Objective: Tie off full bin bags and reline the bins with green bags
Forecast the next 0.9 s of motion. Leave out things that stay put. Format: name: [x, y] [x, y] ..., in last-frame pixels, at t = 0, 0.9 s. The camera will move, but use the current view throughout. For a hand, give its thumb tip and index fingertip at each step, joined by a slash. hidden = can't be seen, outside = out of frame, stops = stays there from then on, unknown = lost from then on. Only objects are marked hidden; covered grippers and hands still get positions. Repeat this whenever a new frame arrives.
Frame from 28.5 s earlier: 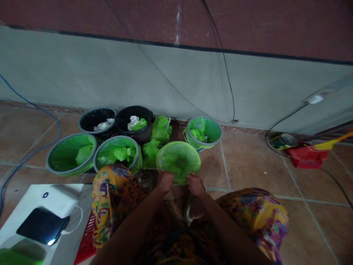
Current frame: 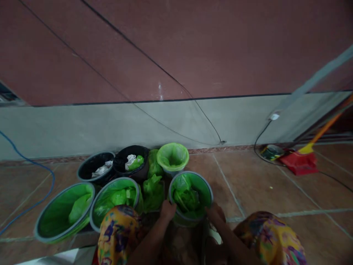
right hand: [205, 206]/[208, 207] [210, 200]/[212, 205]

